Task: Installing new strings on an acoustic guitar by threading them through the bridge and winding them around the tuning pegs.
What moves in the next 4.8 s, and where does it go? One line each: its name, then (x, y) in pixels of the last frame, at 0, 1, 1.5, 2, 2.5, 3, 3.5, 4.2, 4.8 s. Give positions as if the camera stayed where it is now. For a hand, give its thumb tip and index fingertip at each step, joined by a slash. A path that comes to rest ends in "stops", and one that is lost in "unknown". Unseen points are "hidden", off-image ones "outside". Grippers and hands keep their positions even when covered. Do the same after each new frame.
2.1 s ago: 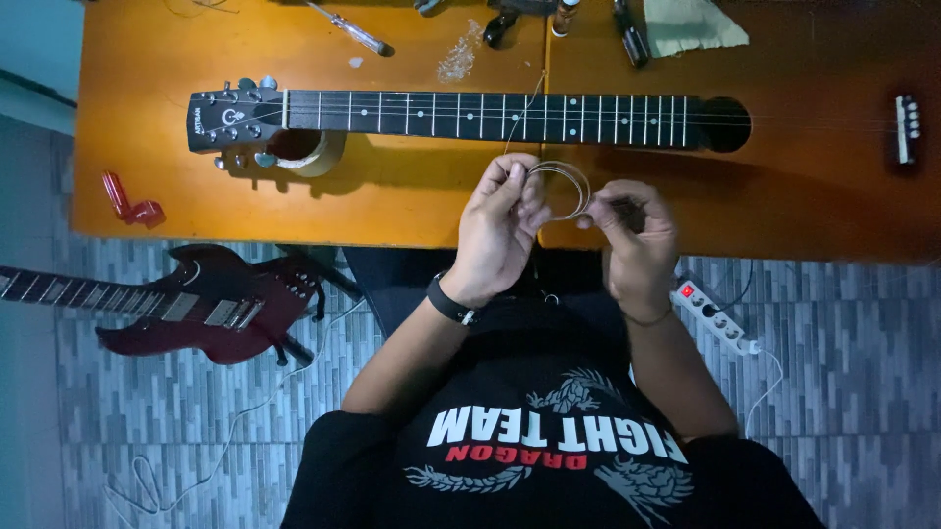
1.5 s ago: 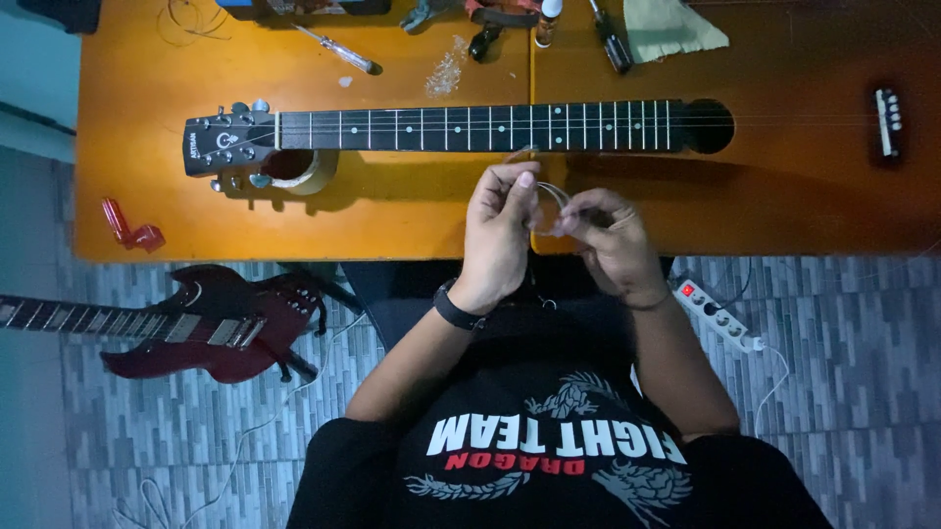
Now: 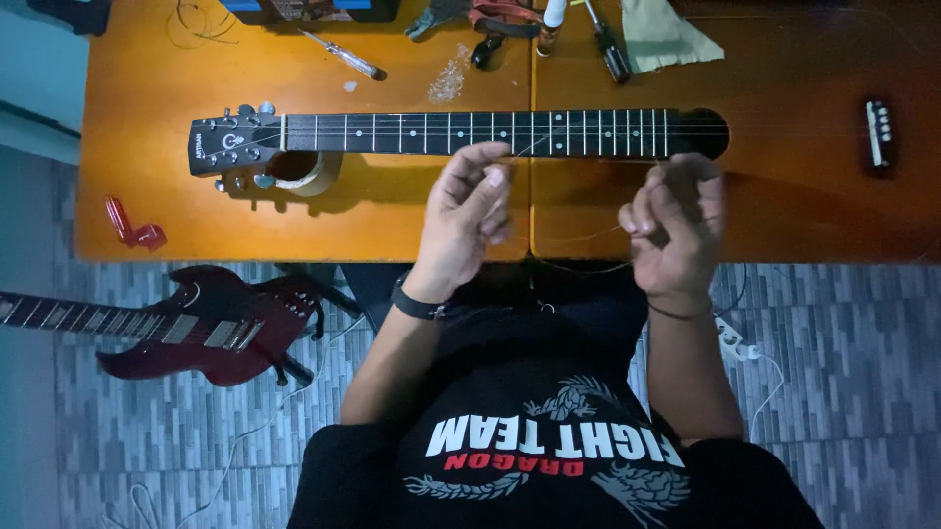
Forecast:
bronze guitar string: (566, 240) (594, 169) (584, 142) (493, 143) (511, 185) (444, 64) outside outside outside
left hand: (495, 176)/(505, 147) (448, 166)/(454, 154) (369, 139)/(370, 129) (180, 113)/(184, 96) (434, 180)/(430, 114) (404, 100)/(390, 61) (357, 8)/(359, 18) (360, 13)/(368, 17) (340, 13)/outside
right hand: (663, 187)/(680, 159) (772, 178)/(769, 161) (795, 181)/(808, 160) (820, 203)/(813, 196) (516, 196)/(512, 194) (477, 42)/(447, 44) unknown

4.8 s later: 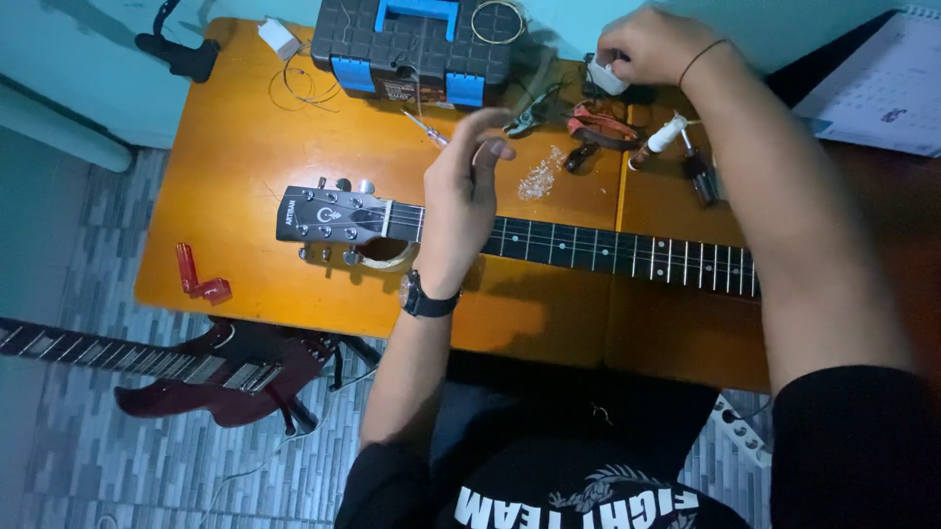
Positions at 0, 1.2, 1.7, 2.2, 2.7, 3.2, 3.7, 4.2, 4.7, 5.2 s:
bronze guitar string: (493, 132) (492, 111) (422, 113) (637, 211) outside outside outside outside outside outside
white bridge pin: hidden hidden (641, 37) outside outside outside outside outside outside outside
small translucent plastic cup: (607, 75) (617, 58) stops
left hand: (493, 144)/(507, 120) (493, 143)/(498, 141) (488, 136)/(501, 135) (752, 211)/(750, 212) (933, 278)/outside outside outside outside outside outside
right hand: (615, 65)/(609, 61) (628, 52)/(625, 57) (647, 36)/(637, 31) outside outside outside outside outside outside outside

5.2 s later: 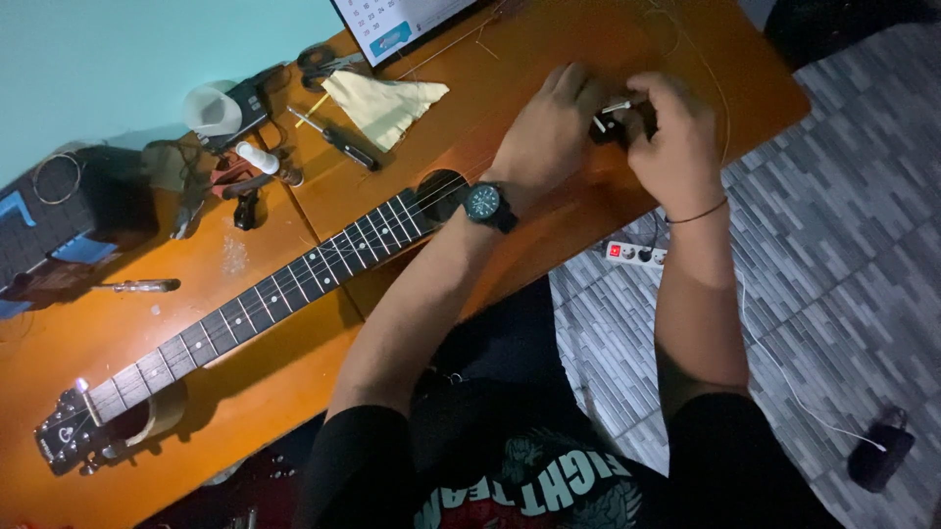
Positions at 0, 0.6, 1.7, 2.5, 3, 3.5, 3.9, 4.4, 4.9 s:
bronze guitar string: (709, 71) (696, 65) (680, 64) (689, 67) (555, 115) (302, 277) (155, 375) (81, 444) (75, 451)
white bridge pin: (617, 106) (608, 105) (605, 104) (600, 111) (597, 116) (597, 116) hidden hidden hidden
left hand: (588, 116)/(605, 100) (584, 102)/(591, 99) (586, 108)/(600, 96) (600, 107)/(604, 89) (499, 140)/(526, 104) (110, 352)/(140, 373) (23, 451)/(48, 443) (34, 484)/(26, 496) (39, 469)/(39, 475)
right hand: (637, 117)/(630, 84) (647, 111)/(626, 100) (612, 106)/(612, 97) (627, 127)/(610, 113) (602, 124)/(589, 110) (423, 209)/(420, 203) (260, 315)/(248, 311) (137, 404)/(122, 411) (96, 428)/(79, 433)

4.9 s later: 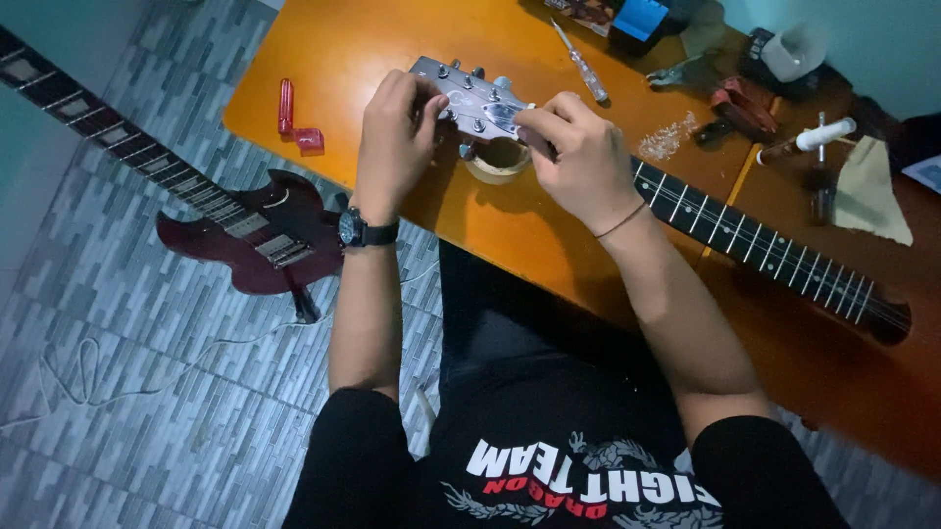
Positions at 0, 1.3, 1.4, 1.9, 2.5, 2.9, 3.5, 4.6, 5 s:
bronze guitar string: (485, 123) (462, 113) (461, 114) (459, 113) (462, 117) (461, 118) (459, 119) (462, 114) (466, 108)
left hand: (443, 98)/(437, 100) (453, 114)/(451, 110) (447, 112)/(444, 110) (447, 113)/(449, 110) (445, 116)/(451, 111) (443, 116)/(449, 111) (443, 116)/(447, 111) (402, 110)/(416, 98) (400, 102)/(418, 88)
right hand: (525, 133)/(518, 122) (461, 111)/(470, 105) (466, 113)/(472, 109) (465, 115)/(468, 111) (465, 114)/(474, 118) (458, 116)/(469, 117) (460, 123)/(470, 124) (502, 125)/(501, 109) (515, 117)/(504, 99)

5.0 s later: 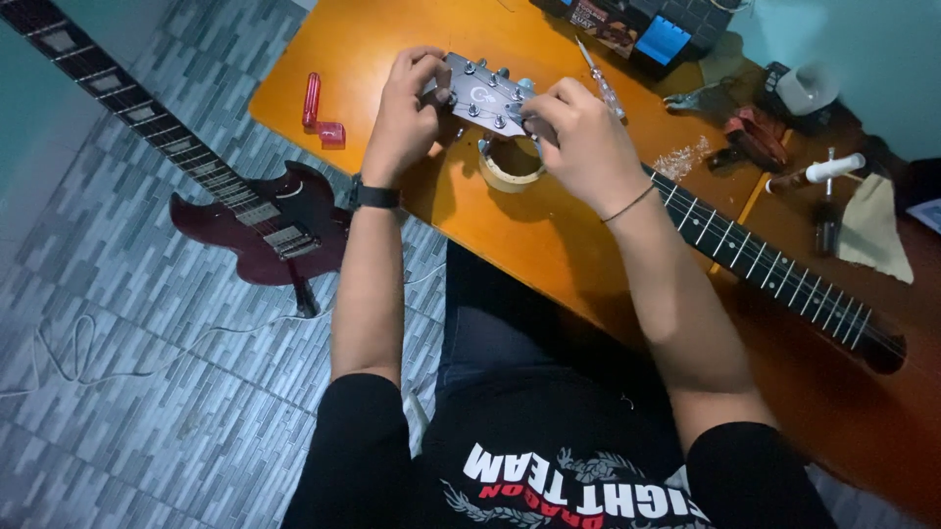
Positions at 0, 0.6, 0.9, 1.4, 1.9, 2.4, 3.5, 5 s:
bronze guitar string: (488, 116) (498, 120) (495, 118) (495, 118) (494, 118) (455, 107) (480, 98) (482, 99)
red string winder: (319, 115) (319, 115) (319, 115) (319, 115) (319, 115) (319, 115) (410, 123) (464, 145)
left hand: (424, 105)/(444, 93) (417, 95)/(438, 82) (413, 102)/(433, 92) (422, 93)/(432, 91) (427, 88)/(430, 85) (433, 107)/(443, 83) (402, 135)/(405, 131) (468, 168)/(461, 162)
right hand: (536, 128)/(526, 110) (567, 138)/(552, 131) (562, 148)/(551, 126) (567, 141)/(553, 135) (562, 160)/(547, 138) (464, 112)/(465, 96) (479, 85)/(482, 83) (498, 95)/(490, 84)

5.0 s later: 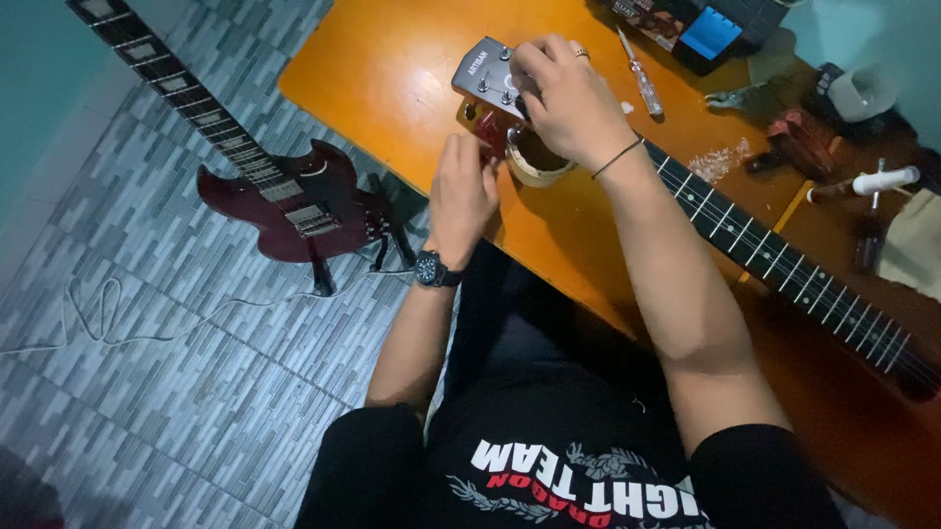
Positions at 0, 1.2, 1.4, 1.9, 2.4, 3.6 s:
left hand: (492, 162)/(485, 155) (466, 127)/(459, 133) (492, 162)/(491, 162) (467, 142)/(465, 119) (499, 152)/(499, 130) (494, 157)/(489, 160)

